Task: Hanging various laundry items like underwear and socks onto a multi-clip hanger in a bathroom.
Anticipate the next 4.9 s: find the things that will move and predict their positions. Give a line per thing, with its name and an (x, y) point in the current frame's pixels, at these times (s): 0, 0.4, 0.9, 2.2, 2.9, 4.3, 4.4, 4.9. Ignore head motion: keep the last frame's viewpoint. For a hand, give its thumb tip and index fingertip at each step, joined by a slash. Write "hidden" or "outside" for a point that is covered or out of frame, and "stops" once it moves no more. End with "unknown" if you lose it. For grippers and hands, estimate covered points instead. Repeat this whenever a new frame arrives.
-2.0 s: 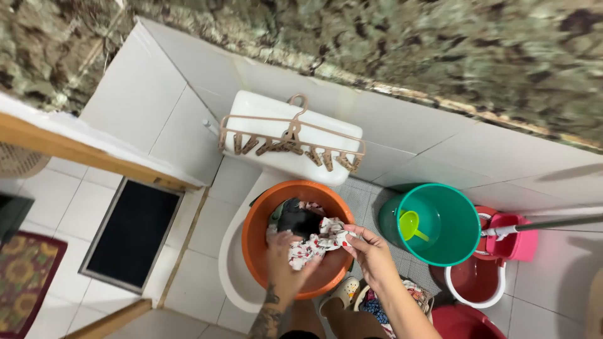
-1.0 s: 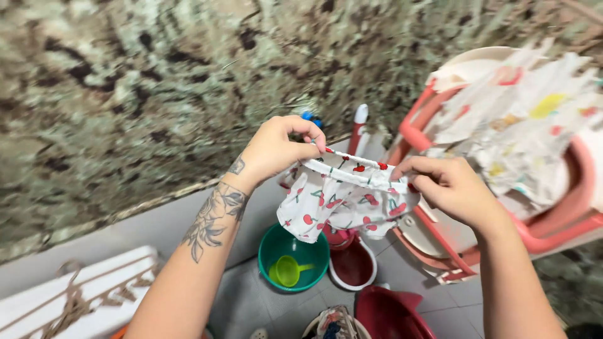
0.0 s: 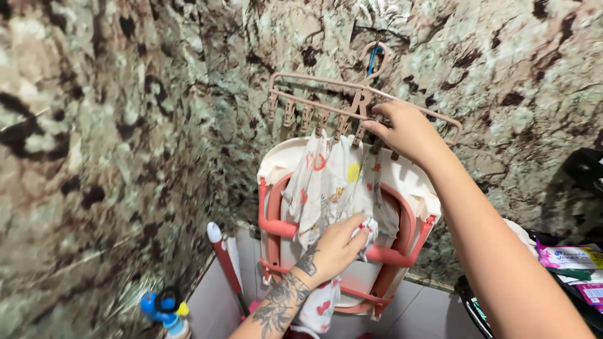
white cherry-print shorts: (332, 278) (351, 209) (351, 206) (353, 195) (346, 186) stops
white cloth with yellow prints: (352, 177) hidden hidden hidden (336, 190) (287, 190) (289, 182) (295, 185)
left hand: (368, 234)/(368, 225) (367, 164)/(366, 157) (367, 160)/(363, 153) (351, 144)/(356, 144) (346, 176)/(345, 172) (288, 131)/(287, 126) (293, 131)/(291, 124) (296, 125)/(294, 122)
right hand: (366, 123)/(375, 109) (358, 132)/(368, 133) (363, 124)/(371, 131) (365, 123)/(369, 127) (360, 123)/(372, 131) (299, 110)/(311, 114) (300, 109)/(311, 113) (298, 112)/(313, 118)

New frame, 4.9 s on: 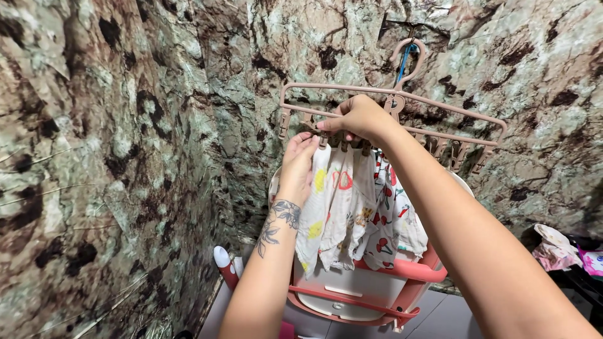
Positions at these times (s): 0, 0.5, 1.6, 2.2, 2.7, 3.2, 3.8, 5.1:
white cloth with animal prints: (359, 212) (362, 215) (377, 261) (461, 255) (448, 234) (440, 252) (415, 258) (415, 258)
white cloth with red prints: (338, 202) (338, 202) (338, 202) (338, 202) (338, 202) (338, 202) (346, 220) (295, 213)
left hand: (315, 139)/(310, 134) (353, 172)/(347, 162) (386, 193)/(389, 193) (443, 190)/(445, 188) (432, 164)/(438, 162) (448, 250)/(432, 235) (344, 161)/(334, 146) (290, 162)/(294, 160)
right hand: (320, 125)/(338, 130) (358, 132)/(363, 117) (431, 126)/(435, 117) (441, 148)/(446, 154) (436, 151)/(450, 156) (438, 152)/(447, 154) (340, 134)/(351, 128) (299, 127)/(309, 129)

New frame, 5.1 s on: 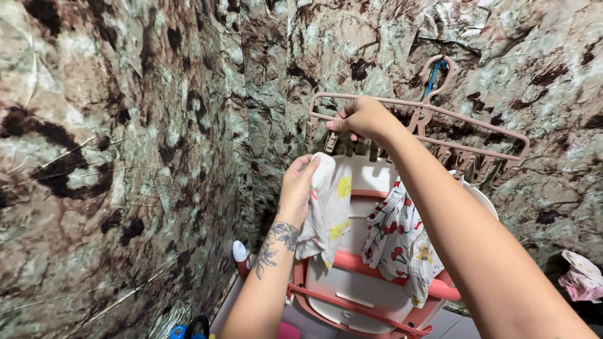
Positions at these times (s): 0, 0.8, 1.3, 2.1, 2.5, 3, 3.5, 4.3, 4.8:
white cloth with red prints: (317, 207) (314, 189) stops
left hand: (316, 159)/(319, 158) (300, 204)/(297, 197) outside unknown
right hand: (327, 126)/(336, 130) (348, 140)/(348, 131) outside outside outside unknown

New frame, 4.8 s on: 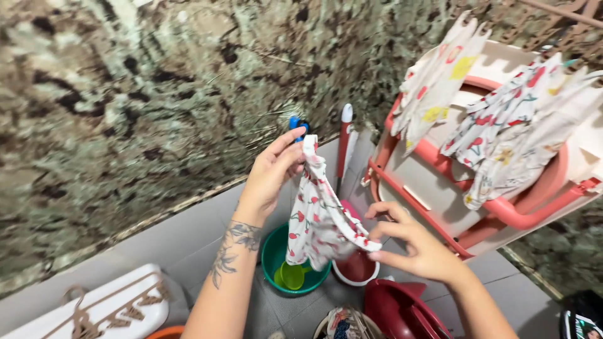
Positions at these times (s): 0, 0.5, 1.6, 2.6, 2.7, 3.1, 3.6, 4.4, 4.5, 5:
white cherry-print shorts: (320, 217) (376, 146) (434, 118) (429, 110) (432, 110) (442, 102) (454, 102) (469, 107) (470, 101) (444, 83)
left hand: (300, 152)/(303, 132) (358, 112)/(362, 98) (460, 88)/(451, 100) (485, 80)/(491, 88) (490, 81)/(494, 86) (508, 76)/(496, 77) (524, 60)/(516, 63) (537, 52)/(533, 50) (528, 51)/(523, 53) (480, 46)/(491, 42)
right hand: (373, 260)/(375, 247) (430, 195)/(428, 187) (502, 103)/(508, 94) (544, 34)/(549, 36) (545, 35)/(546, 40) (540, 32)/(541, 37) (543, 34)/(543, 36) (541, 35)/(543, 35) (535, 33)/(548, 14) (486, 52)/(488, 61)

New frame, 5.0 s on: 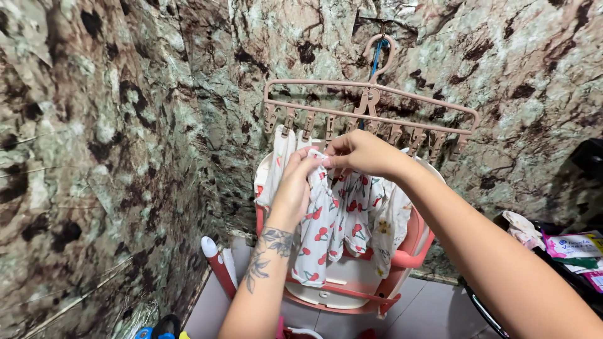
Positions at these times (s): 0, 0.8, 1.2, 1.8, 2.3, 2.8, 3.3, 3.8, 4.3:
white cherry-print shorts: (318, 221) (324, 203) (327, 204) (329, 198) (332, 193) (339, 199) (349, 216) stops
left hand: (313, 157)/(317, 147) (313, 149)/(309, 144) (314, 151)/(307, 147) (314, 146)/(313, 143) (319, 146)/(317, 143) (336, 143)/(318, 139) (304, 262)/(300, 248) outside unknown
right hand: (324, 164)/(327, 167) (326, 119)/(331, 125) (329, 116)/(333, 120) (331, 114)/(331, 117) (330, 115)/(330, 117) (323, 122)/(327, 124) (366, 249)/(350, 241) outside outside

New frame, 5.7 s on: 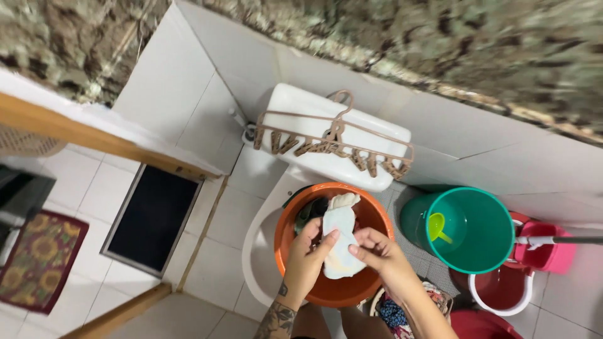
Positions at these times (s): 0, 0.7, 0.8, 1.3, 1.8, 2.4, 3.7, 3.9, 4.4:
white garment with blue cartoon patch: (340, 240) outside outside outside outside outside hidden hidden hidden
left hand: (336, 232)/(337, 222) (595, 338)/outside outside outside outside outside unknown
right hand: (352, 251)/(348, 240) outside outside unknown

